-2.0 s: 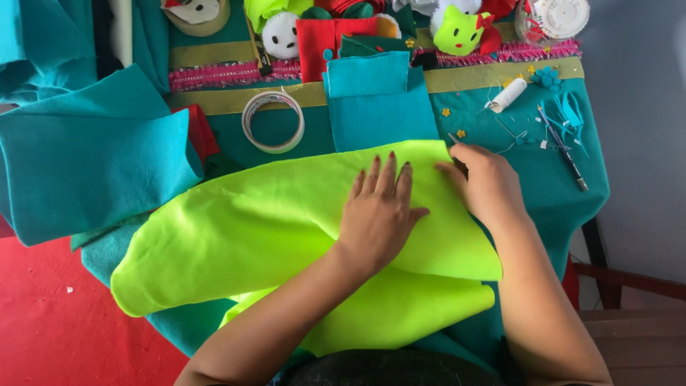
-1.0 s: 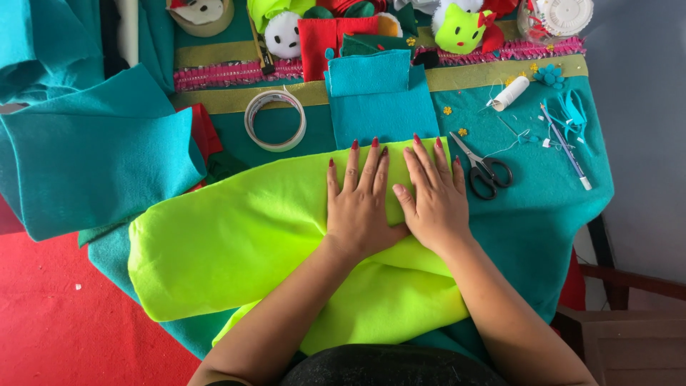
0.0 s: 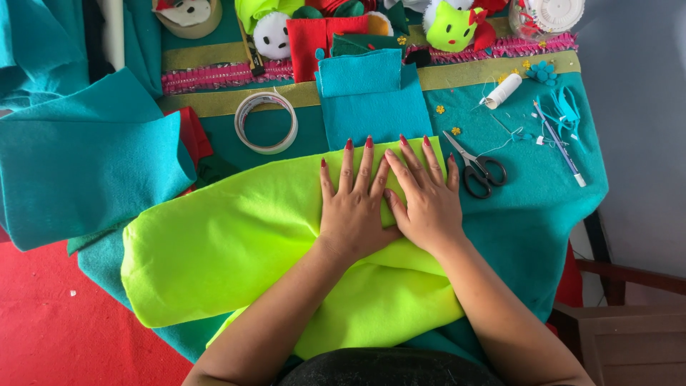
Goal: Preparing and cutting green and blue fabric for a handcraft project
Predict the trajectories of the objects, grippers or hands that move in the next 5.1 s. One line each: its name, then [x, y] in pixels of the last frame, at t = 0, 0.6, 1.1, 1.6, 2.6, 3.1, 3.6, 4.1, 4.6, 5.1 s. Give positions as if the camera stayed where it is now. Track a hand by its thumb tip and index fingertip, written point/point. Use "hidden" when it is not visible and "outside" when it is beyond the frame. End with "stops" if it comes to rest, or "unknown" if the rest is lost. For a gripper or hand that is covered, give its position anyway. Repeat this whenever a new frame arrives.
blue pencil with white cap: [560, 144] [560, 144] [560, 144] [560, 144] [560, 144] [560, 144] [560, 144] [560, 144] [557, 150] [629, 182]

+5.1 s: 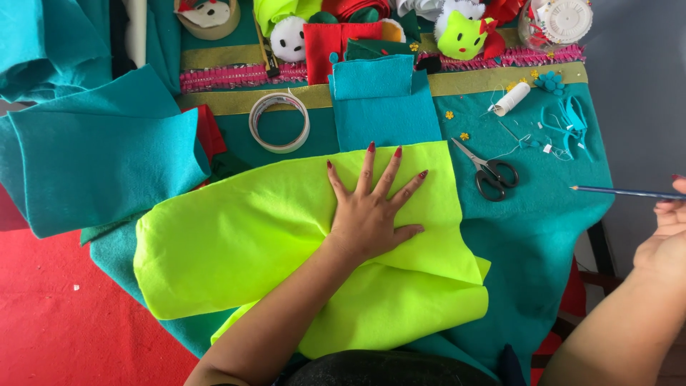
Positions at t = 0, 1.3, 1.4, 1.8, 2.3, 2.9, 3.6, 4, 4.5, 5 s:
blue pencil with white cap: [635, 193] [461, 157] [456, 154] [474, 164] [475, 164] [507, 177] [505, 153] [506, 159] [604, 147] [563, 153]
right hand: outside/[679, 183] [488, 151]/[458, 131] [472, 152]/[447, 126] [445, 157]/[439, 152] [449, 159]/[439, 154] [469, 159]/[465, 154] [490, 146]/[473, 143] [487, 149]/[472, 146] [554, 166]/[550, 163] [552, 174]/[572, 164]

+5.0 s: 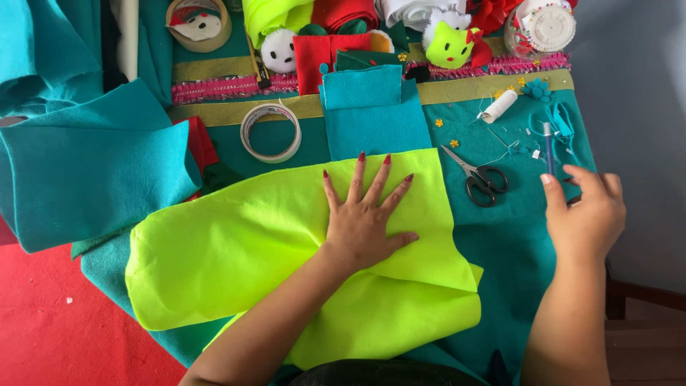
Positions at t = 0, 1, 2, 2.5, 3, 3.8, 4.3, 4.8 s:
lime green fabric: [304, 252] [315, 256] [316, 258] [316, 256] [320, 254] stops
blue pencil with white cap: [550, 159] [533, 180] stops
black-handled scissors: [474, 174] [505, 173] [490, 152] [487, 145] [489, 141] [495, 134] stops
left hand: [424, 234]/[413, 175] [433, 150]/[452, 151] [455, 142]/[462, 139] [455, 135]/[477, 114] [467, 130]/[495, 91] [470, 125]/[493, 80] [472, 129]/[495, 85] [475, 125]/[495, 78]
right hand: [544, 177]/[563, 168] [515, 197]/[518, 171] [506, 173]/[502, 145] [507, 165]/[502, 138] [511, 157]/[498, 133] [513, 154]/[500, 129] stops

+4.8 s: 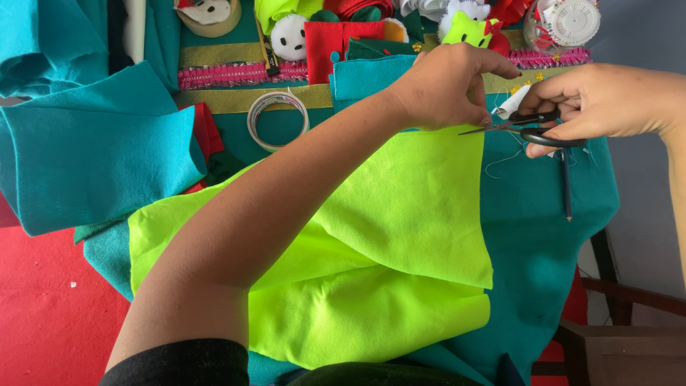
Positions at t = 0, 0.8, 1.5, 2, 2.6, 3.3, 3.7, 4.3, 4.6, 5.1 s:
left hand: [491, 121]/[515, 73] [490, 118]/[516, 61] [492, 118]/[518, 61] [493, 118]/[519, 62] [495, 117]/[521, 60] [496, 118]/[523, 61] [501, 109]/[528, 51] [469, 120]/[459, 121] stops
right hand: [532, 151]/[515, 123] [533, 151]/[517, 128] [533, 150]/[517, 129] [534, 151]/[524, 132] [535, 149]/[527, 133] [533, 148]/[516, 126] [527, 147]/[511, 134] [536, 146]/[523, 127] [533, 151]/[518, 125] [525, 153]/[509, 134]

